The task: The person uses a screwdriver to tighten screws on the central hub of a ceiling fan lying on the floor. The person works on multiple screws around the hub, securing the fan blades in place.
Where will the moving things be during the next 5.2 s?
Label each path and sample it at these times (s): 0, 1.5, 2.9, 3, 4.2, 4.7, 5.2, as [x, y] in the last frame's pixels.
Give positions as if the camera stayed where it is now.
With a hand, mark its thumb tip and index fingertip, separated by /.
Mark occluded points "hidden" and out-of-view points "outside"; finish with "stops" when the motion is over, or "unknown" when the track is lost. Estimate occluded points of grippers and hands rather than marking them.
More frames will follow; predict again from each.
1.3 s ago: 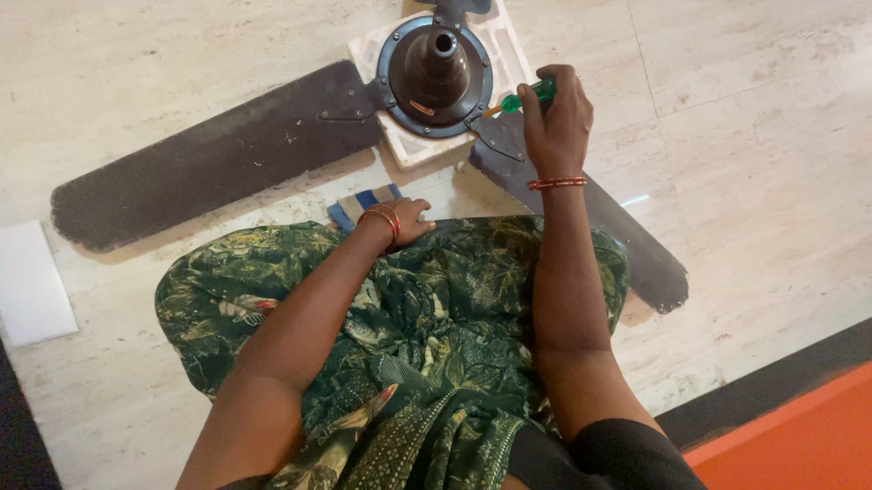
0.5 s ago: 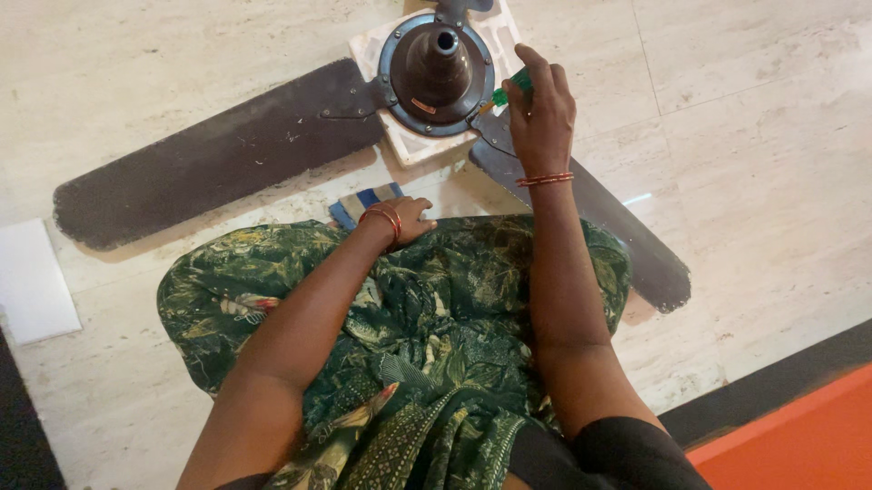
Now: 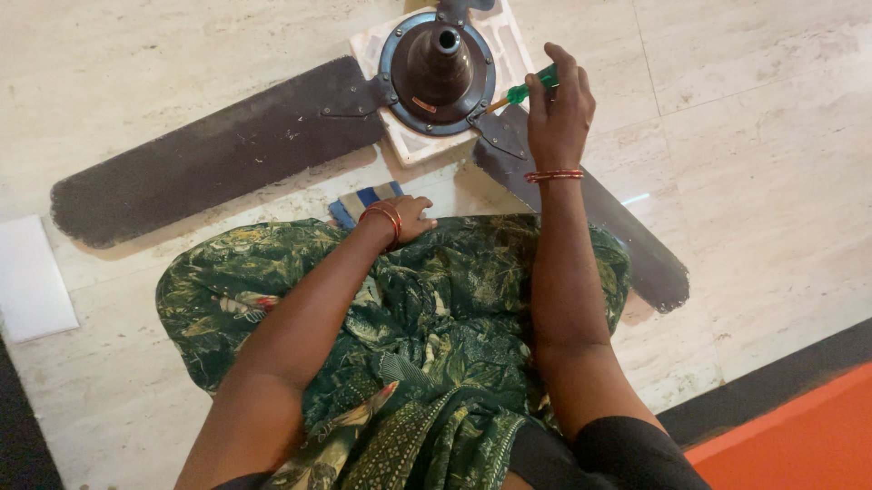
green-handled screwdriver: [520, 93] [511, 96] [511, 96] [511, 96] [504, 97] stops
right hand: [531, 75]/[549, 45] [520, 83]/[530, 49] [519, 82]/[530, 48] [519, 81]/[530, 47] [505, 83]/[520, 54] [514, 88]/[521, 40] [494, 71]/[512, 60]

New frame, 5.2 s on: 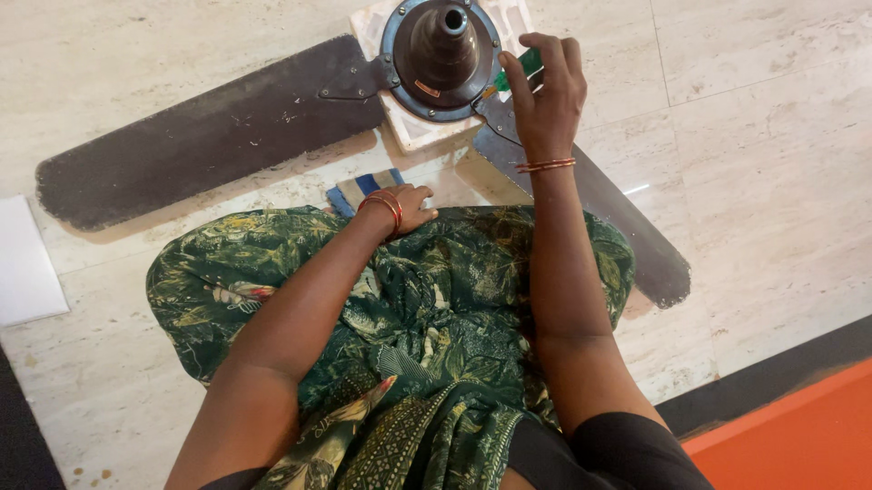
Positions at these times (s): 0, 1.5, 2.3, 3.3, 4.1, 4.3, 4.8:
green-handled screwdriver: [505, 80] [536, 85] [536, 86] [509, 83] [499, 76] [500, 75] [491, 80]
left hand: [435, 213]/[428, 192] [436, 212]/[428, 194] [436, 212]/[428, 194] [437, 214]/[428, 194] [436, 214]/[430, 194] [434, 213]/[428, 194] [470, 126]/[459, 79]
right hand: [502, 51]/[522, 40] [558, 82]/[562, 62] [562, 68]/[572, 62] [516, 64]/[522, 53] [490, 58]/[522, 54] [495, 55]/[525, 56] [488, 61]/[512, 58]

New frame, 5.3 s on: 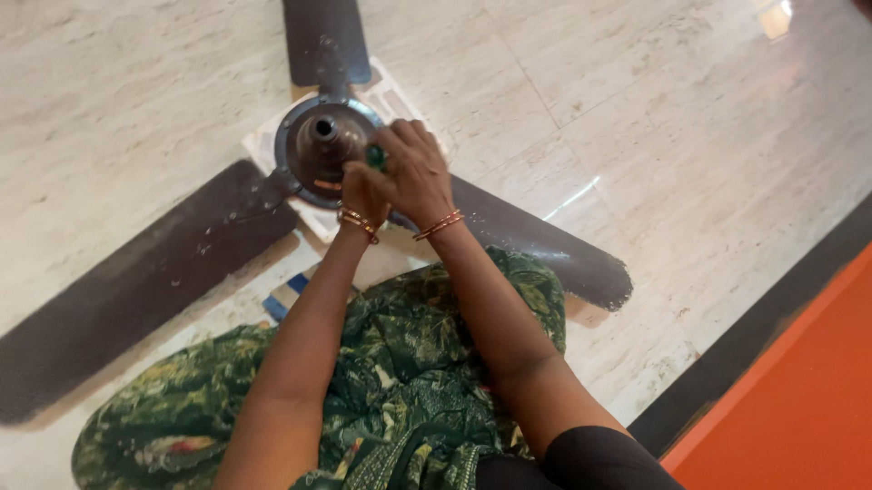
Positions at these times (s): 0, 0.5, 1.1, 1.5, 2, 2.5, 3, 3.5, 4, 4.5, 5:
green-handled screwdriver: [375, 161] [395, 155] [423, 148] [445, 142] [438, 131] [411, 135] [408, 136] [402, 138] [414, 142] [403, 139] [402, 128]
left hand: [394, 175]/[390, 166] [394, 169]/[394, 168] [401, 180]/[399, 171] [387, 207]/[376, 174] [390, 206]/[387, 183] [395, 210]/[391, 180] stops
right hand: [350, 166]/[375, 146] [350, 112]/[357, 145] [366, 121]/[374, 155] [502, 80]/[483, 123] [497, 65]/[482, 110] [453, 70]/[442, 117] [451, 75]/[440, 121] [434, 79]/[430, 124] [392, 139]/[417, 126] [399, 144]/[406, 126] [387, 126]/[420, 120]

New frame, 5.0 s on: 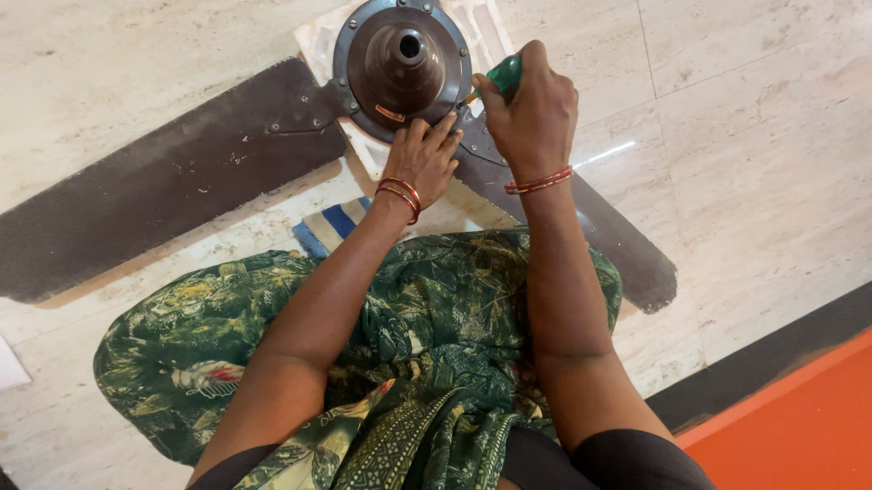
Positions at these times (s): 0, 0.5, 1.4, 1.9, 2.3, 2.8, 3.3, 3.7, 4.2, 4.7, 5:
green-handled screwdriver: [493, 82] [494, 76] [489, 81] [487, 84] [474, 96] hidden hidden hidden [366, 206] [363, 131] [328, 80]
left hand: [452, 164]/[454, 132] [481, 119]/[474, 76] [484, 102]/[485, 80] [488, 103]/[476, 86] [485, 105]/[474, 98] [469, 99]/[473, 84] [476, 114]/[476, 97] [475, 174]/[476, 157] [367, 200]/[355, 184] [335, 129]/[328, 105] [333, 117]/[331, 78]
right hand: [475, 75]/[518, 77] [477, 70]/[513, 72] [521, 19]/[507, 21] [509, 27]/[495, 24] [496, 30]/[482, 45] [530, 24]/[505, 26] [533, 41]/[504, 44] [465, 186]/[459, 181] [351, 227]/[357, 215] [376, 131]/[384, 110] [334, 72]/[334, 46]

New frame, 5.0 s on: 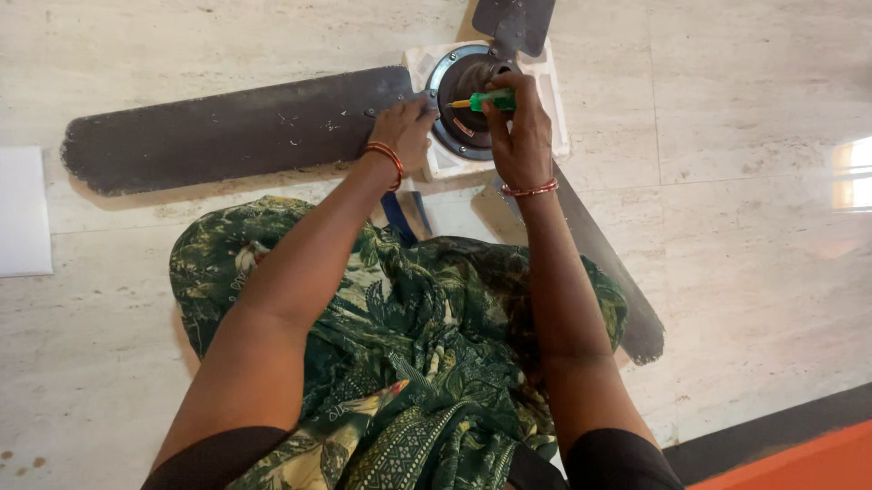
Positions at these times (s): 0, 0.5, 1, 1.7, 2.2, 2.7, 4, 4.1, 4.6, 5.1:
green-handled screwdriver: [481, 102] [479, 98] [476, 98] [474, 98] [473, 100] [472, 101] [475, 103] [471, 104] [441, 115] [454, 102]
left hand: [423, 142]/[431, 112] [418, 143]/[428, 111] [419, 144]/[428, 112] [415, 145]/[428, 110] [416, 145]/[429, 111] [416, 142]/[428, 109] [423, 144]/[430, 117] [424, 148]/[427, 118] [442, 126]/[442, 104] [441, 116]/[436, 106]
right hand: [486, 98]/[498, 80] [484, 98]/[498, 77] [483, 99]/[494, 80] [481, 102]/[490, 83] [479, 101]/[487, 85] [478, 102]/[487, 87] [477, 111]/[487, 89] [474, 110]/[485, 92] [458, 114]/[470, 89] [464, 112]/[471, 62]

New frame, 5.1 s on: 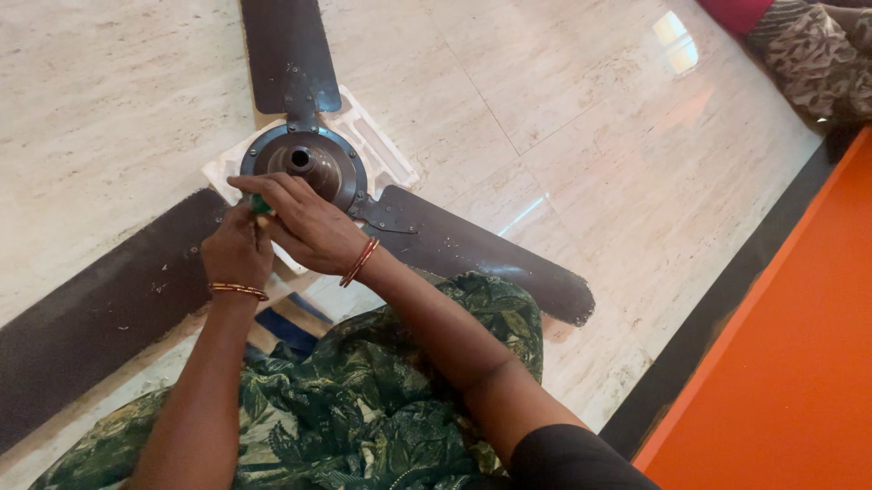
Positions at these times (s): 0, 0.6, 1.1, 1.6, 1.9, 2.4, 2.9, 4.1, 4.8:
green-handled screwdriver: [260, 207] [262, 208] [261, 214] [273, 199] [278, 193] [280, 197] [283, 198] [281, 199] [289, 191]
left hand: [265, 216]/[257, 208] [266, 223]/[265, 205] [266, 217]/[257, 211] [258, 229]/[251, 216] [265, 232]/[254, 215] [263, 230]/[255, 209] [266, 235]/[260, 222] [264, 233]/[256, 224] [257, 231]/[255, 220]
right hand: [264, 223]/[236, 181] [252, 225]/[268, 195] [257, 226]/[264, 198] [263, 216]/[274, 182] [272, 208]/[279, 176] [276, 212]/[277, 177] [280, 209]/[282, 172] [286, 207]/[280, 171] [295, 193]/[296, 159]

